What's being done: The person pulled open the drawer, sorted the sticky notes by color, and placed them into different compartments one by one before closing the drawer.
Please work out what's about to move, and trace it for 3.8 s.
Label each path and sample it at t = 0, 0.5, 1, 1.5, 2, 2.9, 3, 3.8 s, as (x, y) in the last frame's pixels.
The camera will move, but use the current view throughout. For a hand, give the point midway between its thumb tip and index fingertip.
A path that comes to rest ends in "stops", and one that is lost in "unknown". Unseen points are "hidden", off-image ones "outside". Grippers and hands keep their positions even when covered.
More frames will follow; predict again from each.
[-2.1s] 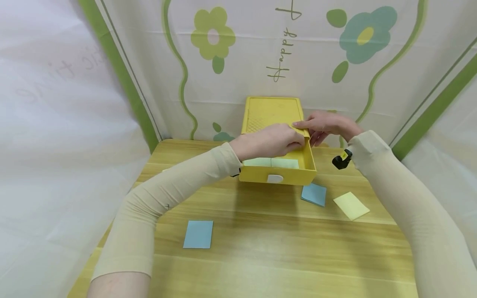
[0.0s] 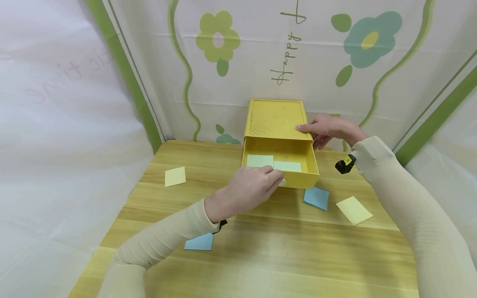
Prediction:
yellow top drawer: (280, 171) (280, 171) (280, 171) (279, 171) (279, 171) (277, 162) (277, 161) (278, 157)
left hand: (282, 182) (276, 182) (273, 183) (276, 184) (276, 182) (275, 167) (275, 166) (276, 156)

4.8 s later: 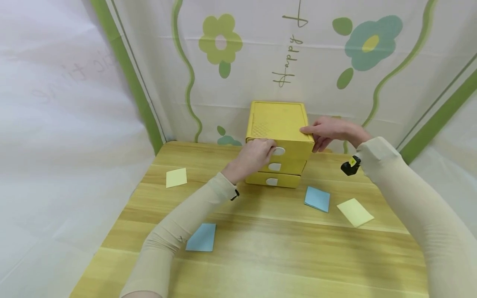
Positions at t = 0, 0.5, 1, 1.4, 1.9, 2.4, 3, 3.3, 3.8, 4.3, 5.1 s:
left hand: (278, 149) (277, 149) (273, 148) (275, 158) (273, 163) (272, 165) (272, 166) (271, 166) (269, 170) (270, 174) (268, 182)

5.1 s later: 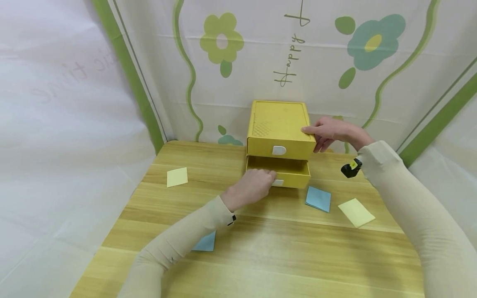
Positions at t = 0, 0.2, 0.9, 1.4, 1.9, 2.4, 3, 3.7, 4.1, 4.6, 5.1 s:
left hand: (268, 182) (268, 184) (269, 189) (271, 194) (271, 196) (271, 195) (268, 190) (240, 174) (221, 166) (198, 155) (187, 159)

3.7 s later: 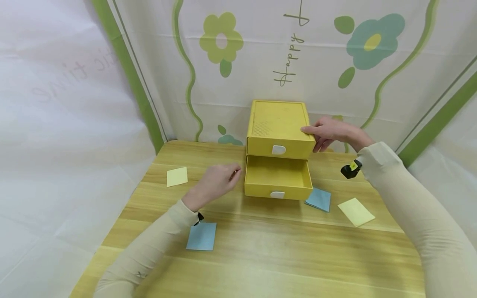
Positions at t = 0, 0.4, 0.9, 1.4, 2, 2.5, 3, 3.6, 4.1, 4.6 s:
left hand: (240, 173) (220, 165) (197, 154) (187, 159) (179, 167) (176, 169) (176, 171) (173, 172) stops

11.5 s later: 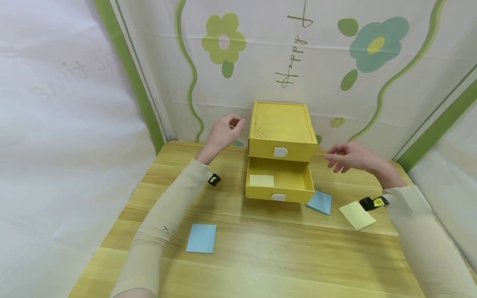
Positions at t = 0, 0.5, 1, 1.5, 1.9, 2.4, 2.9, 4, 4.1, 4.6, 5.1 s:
yellow sticky note pad: (358, 215) (358, 215) (358, 215) (358, 215) (357, 214) (357, 214) (355, 214) (358, 206) (359, 203) (358, 186) (349, 174)
left hand: (244, 122) (248, 117) (253, 113) (258, 121) (256, 131) (253, 132) stops
right hand: (328, 158) (344, 182) (360, 197) (363, 209) (368, 212) (365, 212) (360, 214) (366, 203) (367, 199) (370, 184) (362, 170)

